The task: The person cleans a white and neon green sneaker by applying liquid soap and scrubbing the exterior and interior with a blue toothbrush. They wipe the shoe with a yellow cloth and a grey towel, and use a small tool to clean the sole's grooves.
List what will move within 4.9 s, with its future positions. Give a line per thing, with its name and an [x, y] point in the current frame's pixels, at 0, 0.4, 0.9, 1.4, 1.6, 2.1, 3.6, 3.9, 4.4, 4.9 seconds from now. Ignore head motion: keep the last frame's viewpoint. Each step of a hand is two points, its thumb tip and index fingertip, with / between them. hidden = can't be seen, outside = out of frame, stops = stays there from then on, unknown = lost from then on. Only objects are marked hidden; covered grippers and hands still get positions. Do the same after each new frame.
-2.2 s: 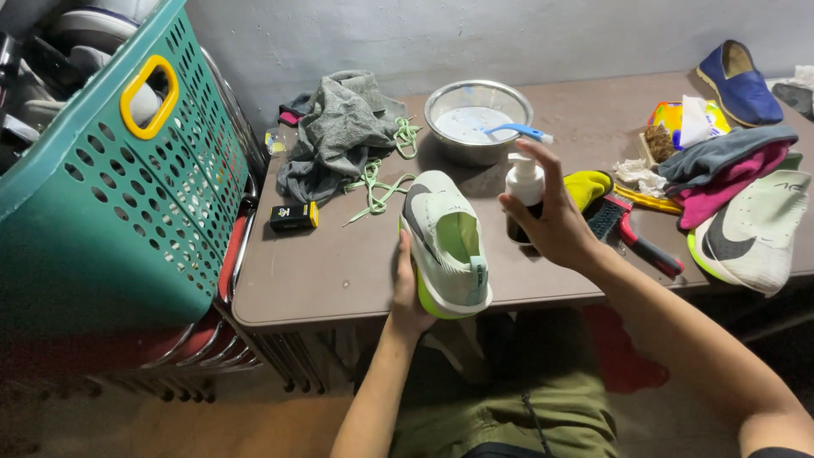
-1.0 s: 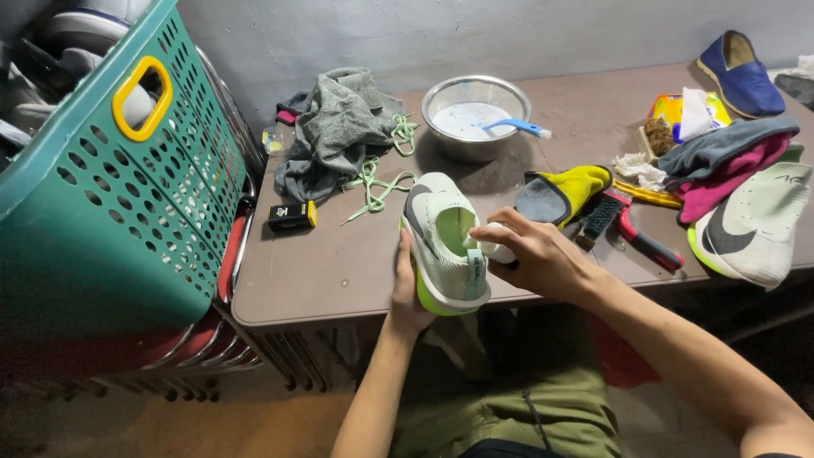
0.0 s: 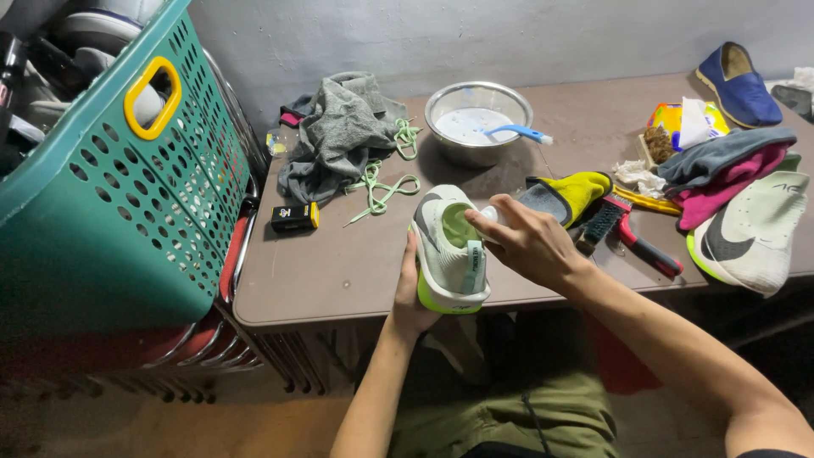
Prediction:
white and neon green sneaker: [449, 249] [451, 249] [454, 246] [459, 247] [460, 247] [460, 246] [458, 245] [449, 229] [429, 219] [428, 220]
dark soap bottle with white pump: [493, 229] [495, 233] [534, 244] [542, 251] [545, 241] [641, 134] [632, 133] stops
blue toothbrush: [518, 129] [518, 129] [518, 129] [518, 129] [518, 129] [518, 129] [506, 114] [521, 100] [528, 118] [542, 234]
left hand: [408, 219]/[460, 219] [412, 215]/[461, 218] [418, 218]/[458, 217] [422, 219]/[460, 220] [422, 218]/[463, 221] [425, 228]/[460, 217] [419, 219]/[459, 217] [408, 215]/[438, 198] [386, 214]/[413, 198] [385, 215]/[402, 199]
right hand: [488, 236]/[467, 214] [493, 245]/[471, 219] [494, 265]/[475, 229] [500, 274]/[481, 240] [500, 268]/[488, 224] [589, 143]/[644, 95] [526, 113]/[520, 108] [541, 96]/[542, 103] [549, 119]/[547, 120] [576, 241]/[563, 234]

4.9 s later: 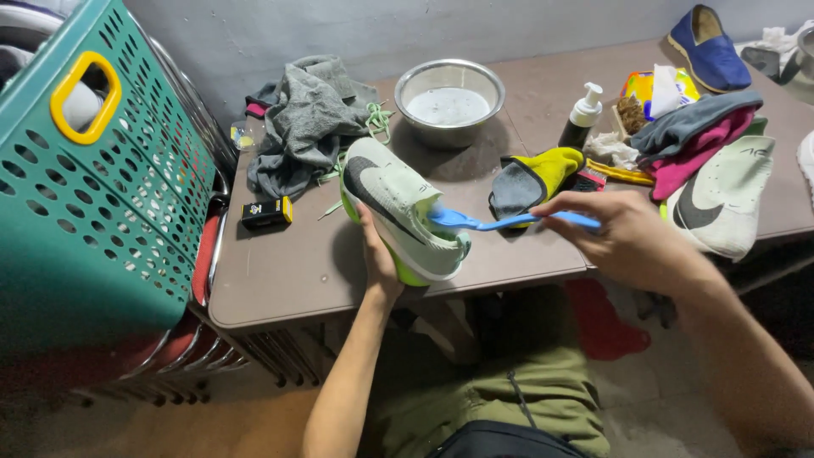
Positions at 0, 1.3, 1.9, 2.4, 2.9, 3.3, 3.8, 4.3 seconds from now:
white and neon green sneaker: [401, 211] [416, 215] [419, 214] [412, 216] [412, 215] [423, 212] [416, 209] [422, 212]
blue toothbrush: [511, 221] [484, 224] [488, 238] [488, 240] [487, 242] [486, 243] [498, 256] [488, 255]
left hand: [355, 209]/[374, 190] [374, 216]/[380, 203] [377, 203]/[397, 190] [384, 203]/[393, 191] [383, 211]/[398, 200] [384, 203]/[402, 192] [376, 205]/[393, 194] [386, 203]/[400, 196]
right hand: [546, 226]/[533, 219] [463, 219]/[460, 218] [469, 232]/[457, 230] [449, 214]/[441, 209] [456, 213]/[449, 209] [490, 256]/[488, 257] [508, 269]/[501, 271] [511, 282]/[497, 271]

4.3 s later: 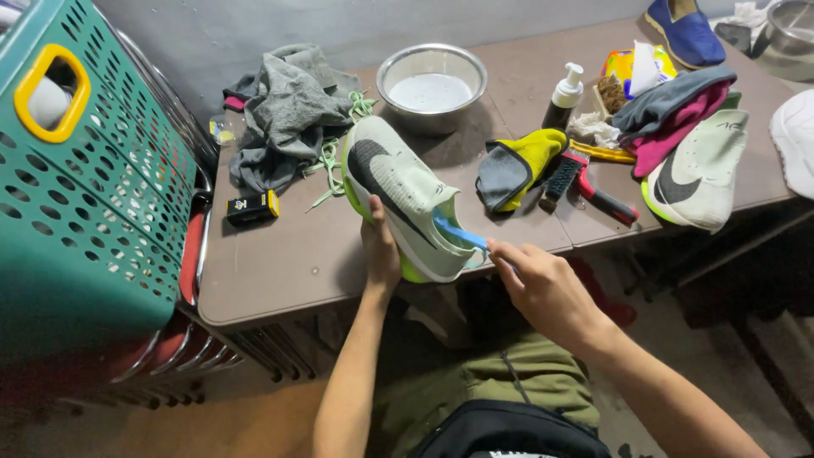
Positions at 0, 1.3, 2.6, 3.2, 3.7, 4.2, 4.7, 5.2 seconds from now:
blue toothbrush: [473, 239] [476, 202] [476, 226] [473, 226] [466, 227] [469, 219] [470, 215] [471, 211]
left hand: [370, 193]/[384, 185] [382, 197]/[387, 189] [374, 209]/[396, 199] [374, 199]/[384, 194] [369, 197]/[376, 190] [375, 196]/[380, 181] [381, 197]/[384, 181] [384, 196]/[395, 184]
right hand: [497, 265]/[483, 254] [459, 199]/[454, 198] [459, 230]/[455, 226] [467, 235]/[461, 232] [449, 227]/[444, 222] [453, 217]/[449, 215] [442, 207]/[437, 203] [450, 207]/[452, 207]

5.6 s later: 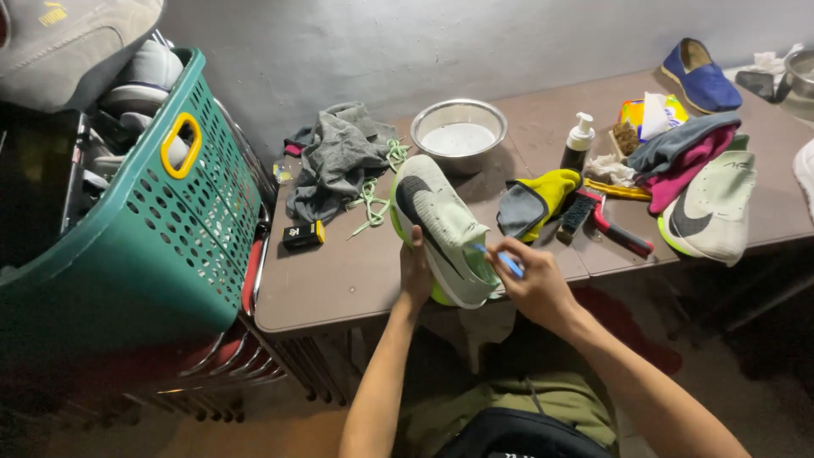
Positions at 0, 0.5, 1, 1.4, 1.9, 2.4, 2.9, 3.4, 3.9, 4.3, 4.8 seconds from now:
blue toothbrush: [497, 256] [495, 259] [507, 270] [513, 266] [515, 255] [528, 284] [533, 283] [516, 272] [498, 248] [486, 230] [498, 221]
right hand: [486, 261]/[488, 262] [492, 269]/[492, 269] [514, 282]/[508, 281] [543, 278]/[531, 279] [545, 273]/[523, 262] [551, 282]/[546, 281] [534, 284]/[534, 286] [519, 281]/[518, 284] [489, 243]/[481, 235] [471, 230]/[471, 229] [484, 222]/[483, 218]

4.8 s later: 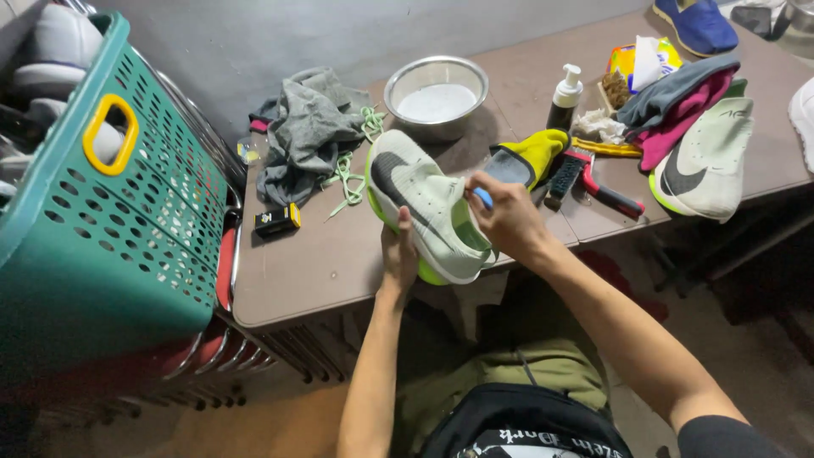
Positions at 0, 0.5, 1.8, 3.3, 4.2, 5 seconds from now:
white and neon green sneaker: [424, 207] [429, 207] [397, 205] [403, 207] [405, 202] [411, 206]
blue toothbrush: [481, 196] [500, 224] [478, 243] [456, 203] [522, 221] [454, 110]
left hand: [408, 208]/[413, 203] [408, 203]/[416, 198] [358, 200]/[391, 188] [369, 197]/[399, 182] [374, 212]/[371, 197] [375, 227]/[383, 210]
right hand: [465, 198]/[464, 194] [481, 226]/[481, 225] [506, 266]/[493, 258] [466, 221]/[450, 210] [555, 236]/[546, 227] [519, 170]/[525, 167]

